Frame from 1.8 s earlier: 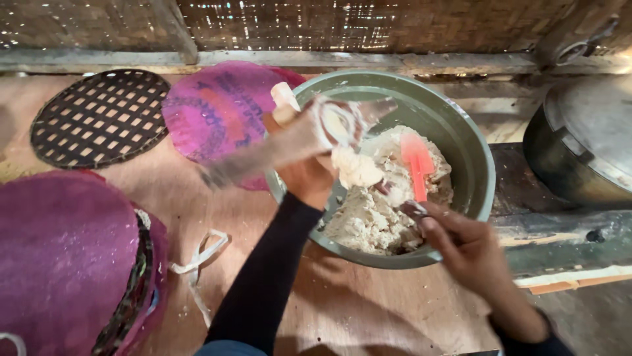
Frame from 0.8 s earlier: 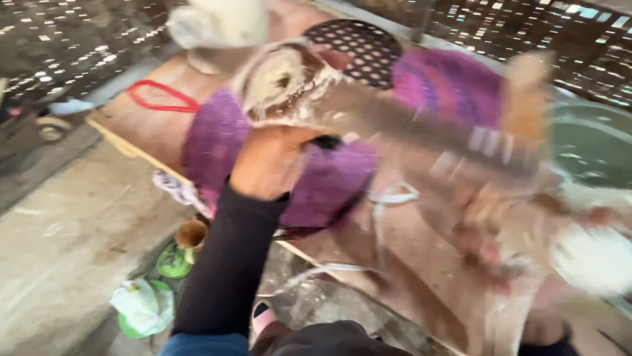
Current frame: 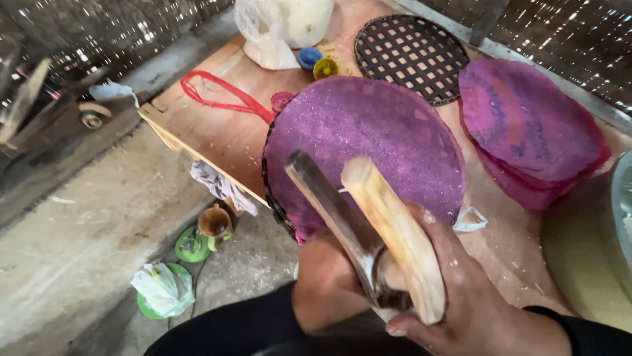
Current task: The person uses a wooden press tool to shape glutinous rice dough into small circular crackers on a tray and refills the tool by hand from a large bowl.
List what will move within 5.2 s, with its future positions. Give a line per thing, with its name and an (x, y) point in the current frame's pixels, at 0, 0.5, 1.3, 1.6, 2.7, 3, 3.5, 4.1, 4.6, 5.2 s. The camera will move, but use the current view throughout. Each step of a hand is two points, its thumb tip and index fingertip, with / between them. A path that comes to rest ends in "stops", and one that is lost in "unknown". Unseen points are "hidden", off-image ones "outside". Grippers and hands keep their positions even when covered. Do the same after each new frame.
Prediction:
dark wooden press body with metal barrel: (375, 269) (391, 197) (379, 204) (389, 202) (365, 182) (350, 177) (294, 168) (286, 167) (457, 210) outside
light wooden T-shaped plunger: (410, 252) (436, 179) (409, 186) (416, 185) (399, 170) (404, 178) (352, 156) (338, 151) (398, 217) outside
white plastic ring mold: (353, 215) (353, 215) (353, 215) (353, 215) (353, 215) (353, 215) (364, 216) (410, 209) (363, 204) (320, 201)
left hand: (407, 288)/(401, 241) (236, 89)/(310, 82) (264, 105)/(282, 126) (276, 108)/(289, 132) (244, 94)/(287, 108) (391, 201)/(391, 151) (374, 187)/(362, 151) (368, 183)/(358, 157) (417, 221)/(421, 200) outside
right hand: (394, 321)/(428, 205) (496, 204)/(465, 227) (456, 197)/(455, 229) (460, 194)/(472, 229) (434, 189)/(440, 196) (459, 191)/(441, 204) (373, 244)/(365, 188) (406, 244)/(409, 184) (569, 218)/(552, 166) outside

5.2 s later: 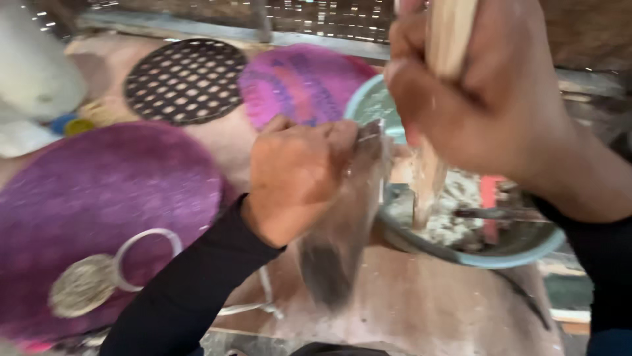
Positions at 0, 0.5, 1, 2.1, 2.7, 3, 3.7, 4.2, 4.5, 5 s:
dark wooden press body with metal barrel: (363, 173) (473, 166) (506, 158) (442, 164) (455, 169) (482, 169) (470, 140) (470, 169) (453, 116) (282, 149)
light wooden T-shaped plunger: (430, 148) outside outside (437, 114) (439, 118) (469, 124) (445, 109) (451, 125) (429, 84) (409, 207)
long knife with brown handle: (504, 214) (504, 214) (504, 214) (502, 244) (568, 249) (529, 198) (504, 222) (527, 185) (595, 220) (561, 201)
left hand: (356, 162)/(348, 148) (479, 195)/(490, 153) (533, 180)/(536, 134) (451, 145)/(446, 129) (456, 142)/(443, 134) (492, 151)/(473, 142) (481, 131)/(452, 118) (477, 156)/(457, 147) (429, 80)/(447, 84) (317, 174)/(316, 143)
right hand: (407, 67)/(419, 83) outside outside (490, 234)/(490, 232) (587, 237)/(575, 233) (559, 205)/(556, 187) (523, 246)/(526, 228) (558, 205)/(542, 173) (549, 214)/(550, 201) (447, 197)/(451, 188)

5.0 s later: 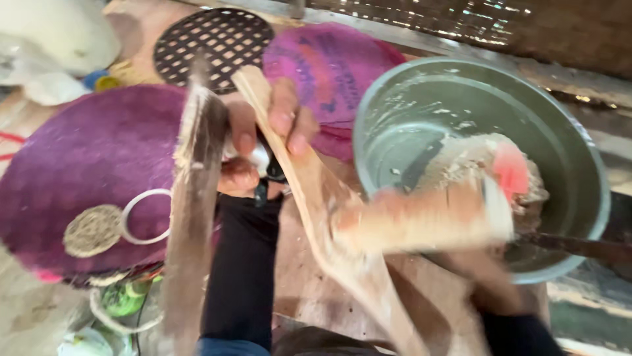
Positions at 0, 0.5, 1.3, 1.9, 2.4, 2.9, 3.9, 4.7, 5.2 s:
dark wooden press body with metal barrel: (202, 143) (86, 193) (122, 231) (136, 188) (138, 193) (157, 184) (142, 188) (6, 204) (0, 210)
light wooden T-shaped plunger: (341, 227) (322, 181) (173, 205) (154, 152) (154, 164) (167, 156) (158, 161) (97, 172) (81, 174)
white plastic ring mold: (150, 217) (150, 217) (150, 217) (150, 217) (150, 217) (150, 217) (150, 217) (158, 209) (201, 181)
left hand: (242, 175)/(247, 141) (125, 200)/(90, 161) (139, 244)/(133, 220) outside outside outside outside/(2, 166) (100, 188)/(97, 155) (82, 187)/(89, 164)
right hand: (435, 216)/(444, 206) (309, 209)/(301, 185) (165, 244)/(193, 188) (246, 146)/(268, 183) (232, 159)/(262, 179) (239, 157)/(284, 166) (220, 171)/(261, 173) (167, 207)/(154, 173) (191, 201)/(168, 147)

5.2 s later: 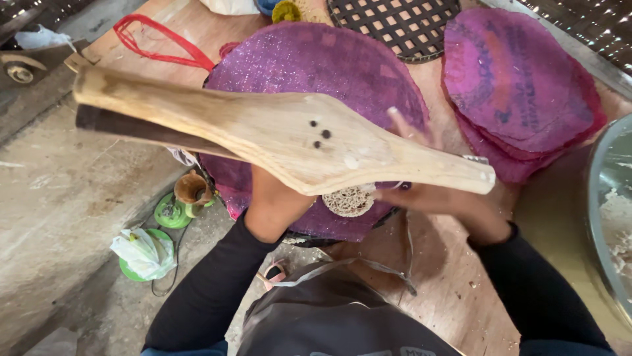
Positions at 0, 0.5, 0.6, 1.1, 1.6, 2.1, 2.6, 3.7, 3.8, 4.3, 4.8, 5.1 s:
dark wooden press body with metal barrel: (227, 152) (425, 135) (440, 185) outside outside outside outside outside outside outside outside outside
light wooden T-shaped plunger: (311, 140) (350, 187) (392, 235) outside outside outside outside outside outside outside outside outside
white plastic ring mold: (390, 178) (405, 157) stops
left hand: (318, 160)/(314, 129) (359, 173)/(354, 146) (392, 184)/(396, 158) outside outside outside outside outside outside outside outside outside
right hand: (374, 195)/(377, 132) (543, 177)/(575, 97) (543, 184)/(571, 120) outside outside outside outside outside outside outside outside outside

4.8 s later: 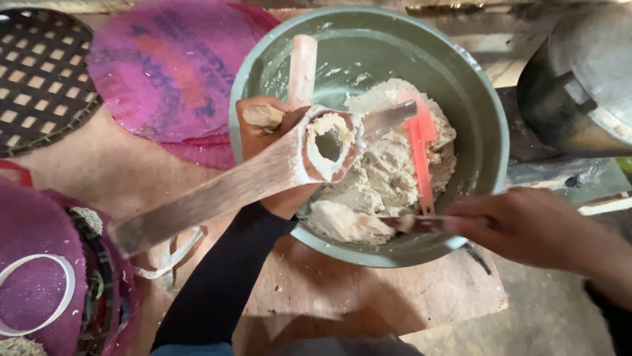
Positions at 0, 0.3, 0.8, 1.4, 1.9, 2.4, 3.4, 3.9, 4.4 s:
dark wooden press body with metal barrel: (326, 145) (354, 163) (375, 168) (363, 146) (341, 130) (314, 106) outside outside (80, 227)
light wooden T-shaped plunger: (294, 101) (320, 97) (348, 108) (325, 99) (292, 94) (261, 76) (245, 225) outside (112, 178)
long knife with brown handle: (434, 224) (500, 211) (470, 214) (467, 180) (500, 172) (459, 190) (338, 246) hidden hidden
left hand: (348, 137)/(335, 125) (354, 131)/(338, 117) (381, 158)/(370, 129) (366, 138)/(348, 111) (362, 125)/(328, 103) (342, 110)/(312, 77) outside outside outside
right hand: (452, 230)/(443, 213) (524, 227)/(514, 209) (459, 225)/(450, 190) (493, 208)/(493, 187) (507, 192)/(524, 173) (468, 209)/(478, 185) (273, 253)/(225, 216) outside (144, 221)/(166, 232)

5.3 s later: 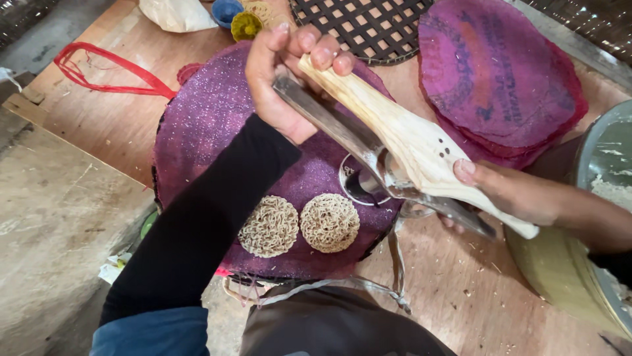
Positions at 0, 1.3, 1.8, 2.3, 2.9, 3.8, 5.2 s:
dark wooden press body with metal barrel: (383, 173) (372, 159) (373, 133) (67, 153) outside (511, 278) outside
light wooden T-shaped plunger: (425, 156) (410, 150) (432, 126) (224, 131) (92, 188) (587, 325) outside
white plastic ring mold: (366, 178) (366, 178) (366, 178) (367, 174) (257, 175) (258, 251) hidden
left hand: (280, 25)/(299, 50) (278, 42)/(284, 70) (400, 170)/(400, 130) (230, 161)/(222, 103) (150, 200)/(110, 172) (516, 299)/(530, 279) outside
right hand: (460, 164)/(441, 208) (432, 171)/(455, 204) (477, 172)/(453, 184) (379, 204)/(368, 147) (274, 197)/(235, 113) outside outside

